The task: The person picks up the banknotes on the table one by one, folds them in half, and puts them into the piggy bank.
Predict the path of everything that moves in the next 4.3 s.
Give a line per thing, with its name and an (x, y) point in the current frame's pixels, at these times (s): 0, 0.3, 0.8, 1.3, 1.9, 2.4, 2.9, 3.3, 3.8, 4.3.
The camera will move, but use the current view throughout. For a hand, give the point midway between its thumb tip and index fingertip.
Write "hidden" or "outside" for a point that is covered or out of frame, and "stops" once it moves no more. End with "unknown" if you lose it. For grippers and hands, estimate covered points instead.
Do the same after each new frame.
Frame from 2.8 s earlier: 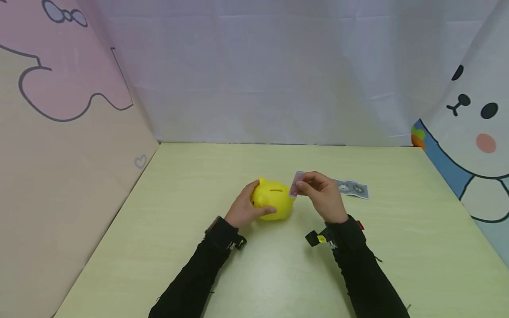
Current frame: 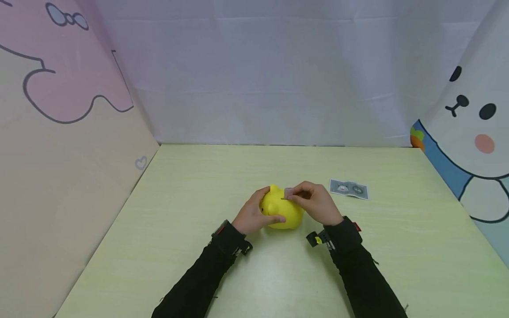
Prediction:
right hand: (287, 197) (288, 194) (291, 191) (290, 195) (288, 198) (287, 199) (288, 200) (287, 201) (290, 197) (322, 172)

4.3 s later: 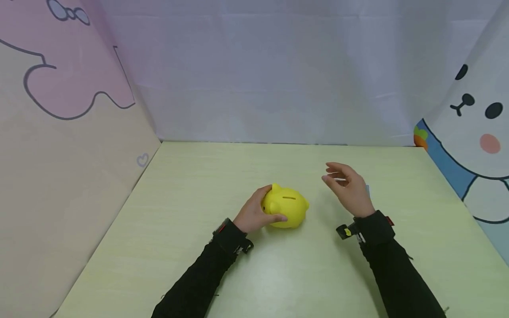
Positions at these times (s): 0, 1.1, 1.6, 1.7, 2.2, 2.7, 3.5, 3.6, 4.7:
gray-blue banknote: (367, 190) (350, 187) (351, 188) (351, 188) (351, 188) (350, 189) (348, 186) (348, 185) (317, 180)
left hand: (278, 201) (277, 201) (278, 201) (278, 201) (278, 201) (278, 201) (278, 200) (278, 200) (277, 185)
right hand: (324, 170) (366, 182) (365, 187) (364, 187) (365, 188) (363, 192) (359, 183) (358, 182) (330, 176)

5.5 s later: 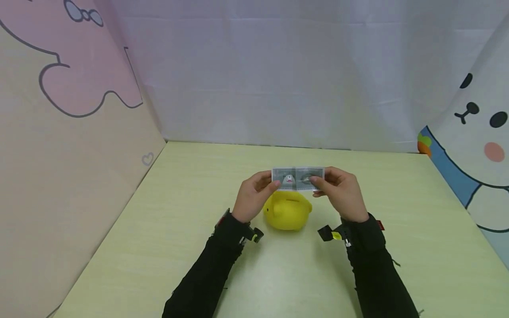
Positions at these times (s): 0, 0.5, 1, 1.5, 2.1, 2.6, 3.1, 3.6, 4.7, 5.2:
gray-blue banknote: (298, 178) (290, 180) (287, 179) (288, 179) (292, 179) (291, 180) (292, 183) (291, 185) (287, 186) (286, 186)
left hand: (278, 179) (268, 179) (264, 177) (266, 175) (272, 179) (272, 177) (277, 182) (280, 184) (284, 189) (284, 190)
right hand: (310, 178) (304, 179) (304, 180) (305, 179) (306, 180) (305, 180) (301, 182) (298, 183) (295, 182) (294, 185)

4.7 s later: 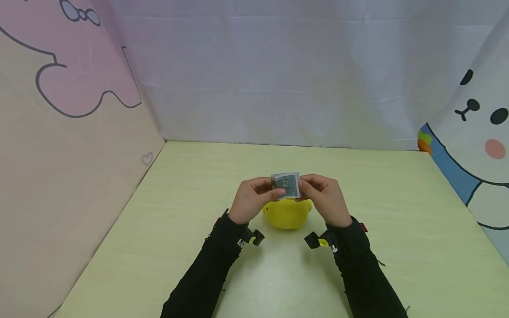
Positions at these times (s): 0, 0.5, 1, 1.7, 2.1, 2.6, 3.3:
left hand: (283, 188) (283, 189) (282, 190) (280, 187) (278, 185) (278, 184) (275, 180)

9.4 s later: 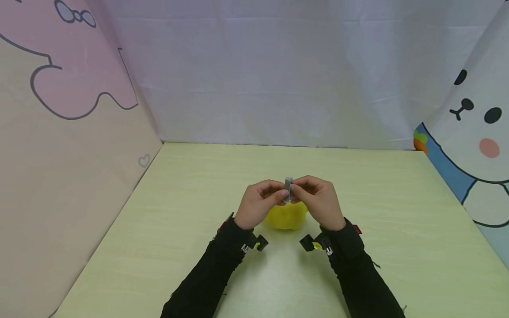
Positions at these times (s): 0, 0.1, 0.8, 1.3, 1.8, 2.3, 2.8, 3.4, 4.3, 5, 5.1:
left hand: (287, 192) (287, 191) (288, 194) (289, 196) (291, 198) (292, 200) (288, 197) (284, 192) (281, 199) stops

